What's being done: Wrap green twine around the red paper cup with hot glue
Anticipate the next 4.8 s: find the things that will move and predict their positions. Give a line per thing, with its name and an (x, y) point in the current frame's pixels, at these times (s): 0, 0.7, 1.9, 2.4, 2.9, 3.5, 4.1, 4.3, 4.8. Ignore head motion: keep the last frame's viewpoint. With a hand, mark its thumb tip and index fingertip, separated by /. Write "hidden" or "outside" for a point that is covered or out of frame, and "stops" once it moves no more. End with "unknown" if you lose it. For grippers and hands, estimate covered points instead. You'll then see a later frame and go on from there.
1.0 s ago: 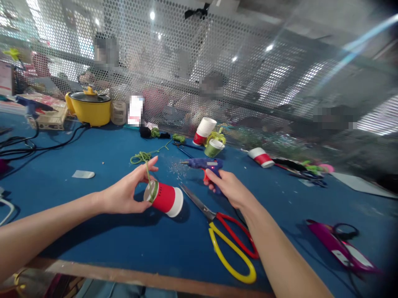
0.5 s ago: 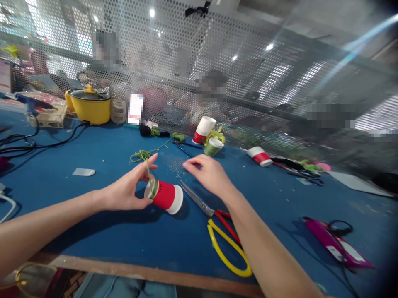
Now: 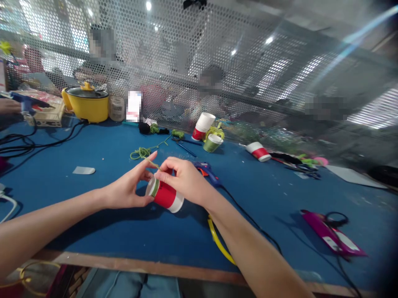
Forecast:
red and white paper cup: (165, 195) (167, 196) (161, 203) (162, 204) (161, 201) (160, 202) (161, 200) stops
left hand: (154, 197)/(157, 152) (151, 198)/(158, 155) (161, 200)/(157, 161) (160, 205)/(158, 160) (159, 206)/(159, 159) (159, 216)/(164, 163) (148, 172)/(142, 178) (148, 171)/(144, 179) (148, 169)/(138, 178)

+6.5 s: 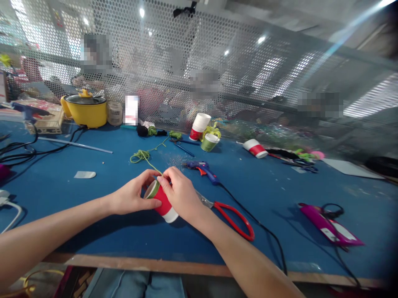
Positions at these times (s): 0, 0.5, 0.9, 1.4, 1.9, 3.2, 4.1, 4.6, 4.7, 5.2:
red and white paper cup: (162, 202) (161, 200) (160, 201) (169, 204) (169, 206) (166, 196) (161, 188) stops
blue hot glue gun: (203, 168) (203, 168) (203, 168) hidden hidden (203, 153) (190, 187) (190, 186) (190, 188) (191, 182)
green twine: (148, 163) (149, 161) (149, 161) (150, 161) (155, 152) (147, 165) (143, 160) stops
left hand: (159, 202)/(162, 179) (157, 201)/(161, 174) (155, 194)/(160, 177) (157, 202)/(166, 172) (157, 205)/(167, 169) (155, 196)/(154, 154) (152, 188)/(152, 148) (152, 188)/(151, 148) (152, 188)/(151, 148) (151, 191)/(154, 151)
right hand: (161, 176)/(164, 184) (160, 177)/(162, 184) (160, 177)/(162, 184) (144, 142)/(147, 147) (149, 110)/(146, 107) (202, 167)/(202, 162) (182, 195)/(183, 196) (183, 194)/(185, 198) (183, 195)/(186, 198) (183, 191)/(182, 192)

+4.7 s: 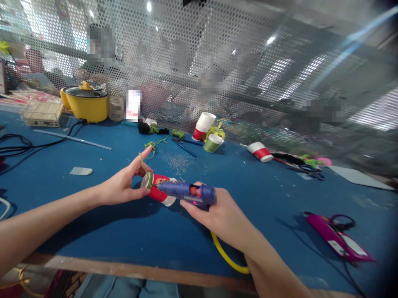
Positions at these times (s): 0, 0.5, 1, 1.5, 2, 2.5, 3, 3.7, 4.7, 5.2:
blue hot glue gun: (192, 193) (194, 186) (195, 186) (195, 188) (192, 194) (195, 188) (194, 184) (199, 181) (193, 164) (202, 168)
green twine: (141, 160) (143, 161) (144, 162) (144, 162) (141, 160) (142, 161) (144, 163) (142, 161) (142, 161) (150, 161)
left hand: (150, 189)/(151, 147) (149, 192)/(154, 149) (148, 195)/(156, 153) (148, 195)/(155, 152) (150, 191)/(151, 147) (149, 195)/(154, 151) (149, 197)/(157, 153) (149, 195)/(153, 149) stops
right hand: (183, 199)/(186, 202) (183, 194)/(182, 196) (184, 194)/(182, 195) (184, 194)/(183, 196) (183, 202)/(183, 204) (184, 196)/(184, 199) (183, 191)/(185, 198) (186, 192)/(191, 203) (180, 165)/(183, 166) (157, 167)/(159, 172)

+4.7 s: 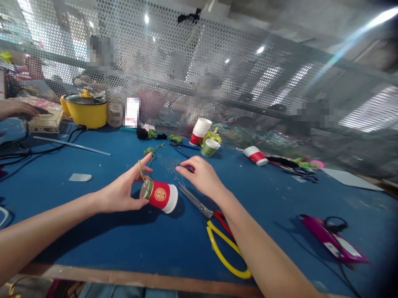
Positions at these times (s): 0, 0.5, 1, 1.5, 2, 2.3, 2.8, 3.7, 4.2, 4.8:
red and white paper cup: (160, 195) (160, 195) (161, 199) (162, 203) (160, 205) (156, 208) (157, 211) (156, 207) (154, 207) (152, 208)
blue hot glue gun: (190, 169) (198, 172) stops
green twine: (141, 166) (148, 166) (152, 167) (153, 171) (151, 173) (148, 172) (148, 173) (149, 171) (147, 169) (146, 169)
left hand: (149, 199)/(149, 154) (149, 199)/(150, 154) (148, 203)/(152, 157) (149, 206)/(155, 159) (151, 210)/(156, 159) (157, 210)/(155, 159) (155, 213)/(154, 162) (151, 202)/(156, 161) (147, 199)/(153, 162) (145, 200)/(154, 163)
right hand: (178, 170)/(181, 171) (155, 172)/(158, 177) (156, 171)/(160, 176) (156, 174)/(160, 181) (157, 178)/(158, 183) (156, 181)/(155, 185) (156, 182)/(157, 189) (156, 183)/(157, 189) (156, 184)/(155, 190) (155, 186)/(153, 191)

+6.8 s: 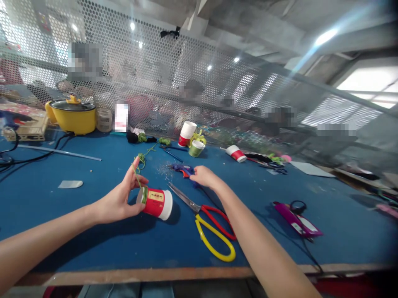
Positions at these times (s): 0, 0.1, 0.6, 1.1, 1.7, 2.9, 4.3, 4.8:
blue hot glue gun: (186, 171) (186, 171) (192, 164) (182, 186) (181, 194) (181, 188) (180, 199) (183, 193)
right hand: (189, 168)/(190, 170) (187, 173)/(188, 173) (186, 174)/(186, 177) (176, 196)/(171, 193) (175, 202)/(178, 205) (173, 195)/(174, 198) (175, 207)/(181, 212) (176, 201)/(180, 204)

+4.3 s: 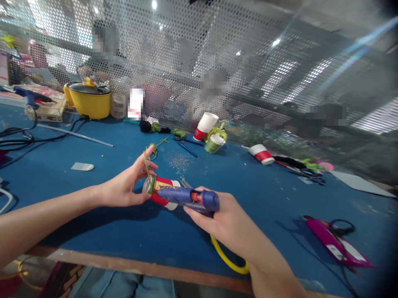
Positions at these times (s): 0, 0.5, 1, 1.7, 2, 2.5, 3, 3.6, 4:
blue hot glue gun: (194, 199) (198, 192) (196, 187) (207, 159) (205, 159) (204, 163) (201, 169) stops
green twine: (146, 161) (147, 160) (147, 161) (144, 157) (144, 156) (146, 158) (154, 162) (156, 164) (157, 163)
right hand: (186, 206)/(193, 213) (188, 199)/(192, 204) (187, 194)/(189, 199) (203, 163)/(199, 167) (198, 161)/(203, 171) (164, 171)/(167, 168) (159, 171)/(164, 176) (157, 169)/(161, 175) (159, 166)/(163, 173)

